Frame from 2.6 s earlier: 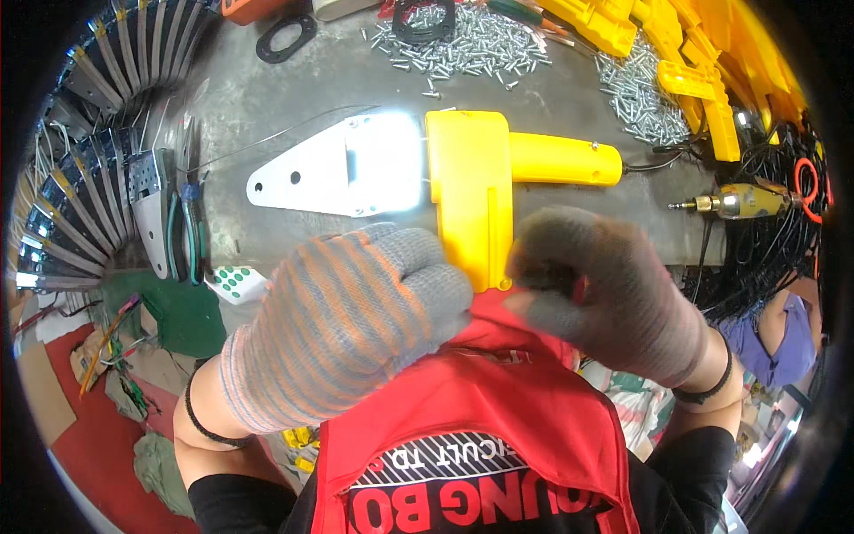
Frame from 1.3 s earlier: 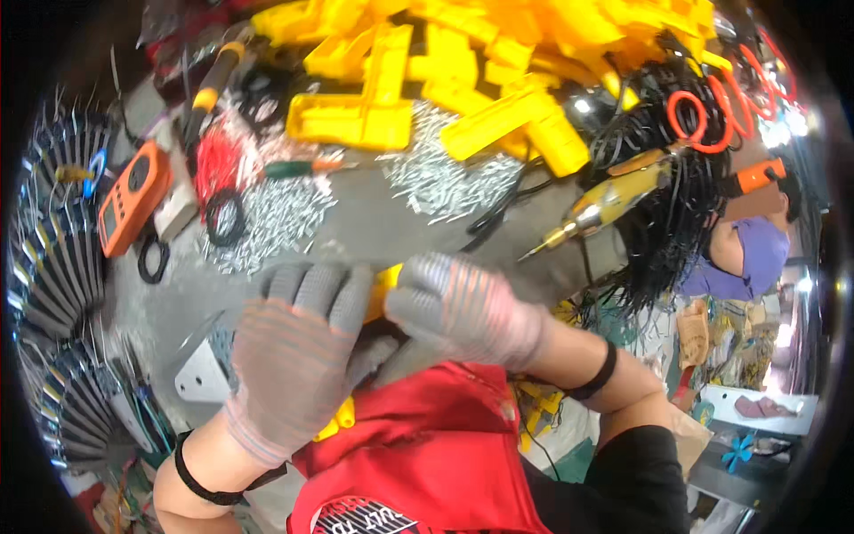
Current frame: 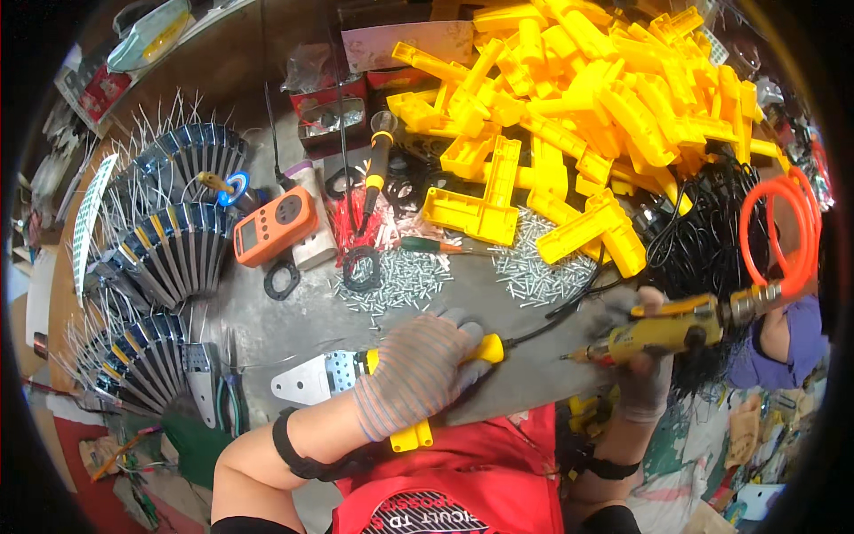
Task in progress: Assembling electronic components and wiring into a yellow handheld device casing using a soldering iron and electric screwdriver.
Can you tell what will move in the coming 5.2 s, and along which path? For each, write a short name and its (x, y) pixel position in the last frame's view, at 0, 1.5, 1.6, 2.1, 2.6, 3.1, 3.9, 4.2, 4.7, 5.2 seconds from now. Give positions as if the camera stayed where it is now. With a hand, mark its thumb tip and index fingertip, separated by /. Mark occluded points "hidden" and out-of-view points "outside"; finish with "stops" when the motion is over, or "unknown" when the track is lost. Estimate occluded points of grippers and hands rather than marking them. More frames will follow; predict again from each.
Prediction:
yellow handheld device with metal plate: (378, 363) (387, 356) (386, 356) (386, 355) (391, 359) (387, 364) (370, 347) (373, 345) (394, 339) (361, 332)
yellow power screwdriver with coiled hose: (667, 332) (573, 360) (579, 357) (577, 346) (547, 342) (403, 305) (382, 469) (572, 449) (645, 491) outside
left hand: (482, 367)/(475, 343) (486, 360)/(484, 332) (482, 358)/(479, 330) (485, 357)/(478, 333) (428, 433)/(441, 411) (442, 426)/(457, 400) (428, 409)/(444, 364) (423, 426)/(446, 379) (412, 408)/(410, 354) (392, 401)/(395, 349)
right hand: (639, 336)/(631, 295) (609, 401)/(569, 268) (584, 381)/(556, 282) (586, 364)/(554, 272) (520, 361)/(539, 274) (368, 325)/(377, 263) (376, 514)/(363, 382) (667, 519)/(608, 344) (641, 479)/(645, 475) outside

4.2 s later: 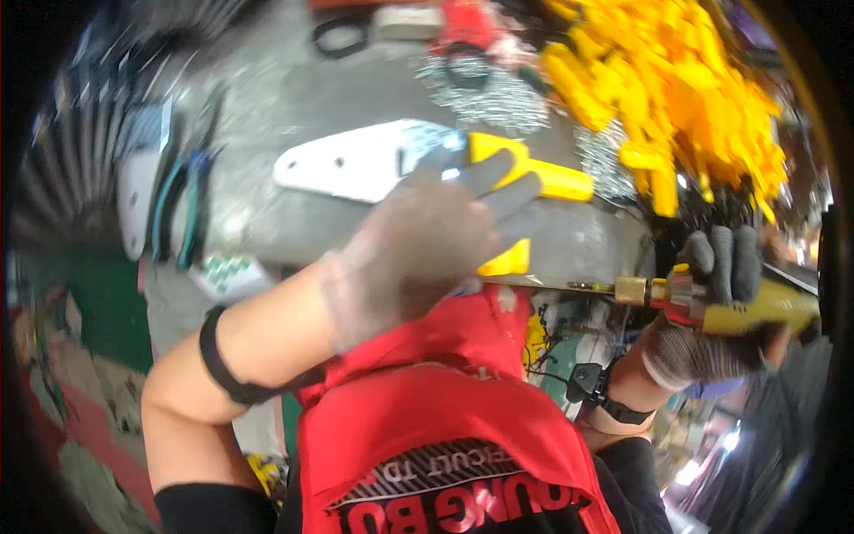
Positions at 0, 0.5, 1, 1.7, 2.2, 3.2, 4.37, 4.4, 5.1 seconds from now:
yellow handheld device with metal plate: (480, 150) (493, 170) (491, 169) (492, 166) (491, 167) (489, 162) stops
yellow power screwdriver with coiled hose: (721, 302) (576, 420) (431, 465) (421, 451) (418, 446) (425, 447) (431, 438) stops
left hand: (468, 279)/(538, 222) (465, 252)/(496, 181) (454, 235)/(494, 166) (451, 237)/(491, 171) (452, 241)/(490, 169) (447, 227)/(489, 166) (455, 233)/(489, 159) (455, 230)/(487, 156) unknown
right hand: (791, 342)/(781, 222) (575, 406)/(577, 404) (424, 459)/(427, 463) (419, 439)/(416, 447) (415, 440)/(415, 442) (421, 438)/(420, 444) (428, 427)/(428, 438) stops

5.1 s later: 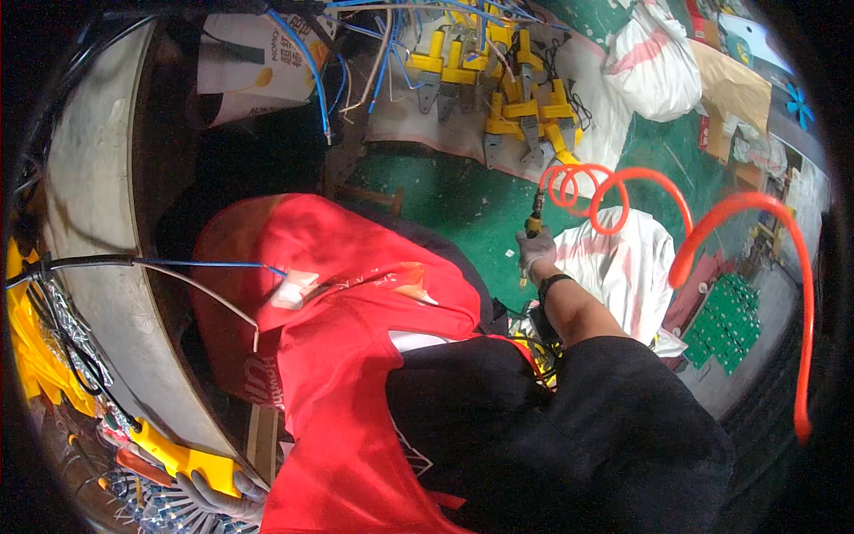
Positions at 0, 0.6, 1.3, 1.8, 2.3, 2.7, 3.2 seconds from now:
yellow power screwdriver with coiled hose: (532, 234) (552, 245) (553, 249) (553, 209) outside (152, 523) outside
right hand: (520, 234)/(534, 233) (536, 244)/(553, 247) (534, 255)/(550, 251) (533, 218)/(538, 206) unknown

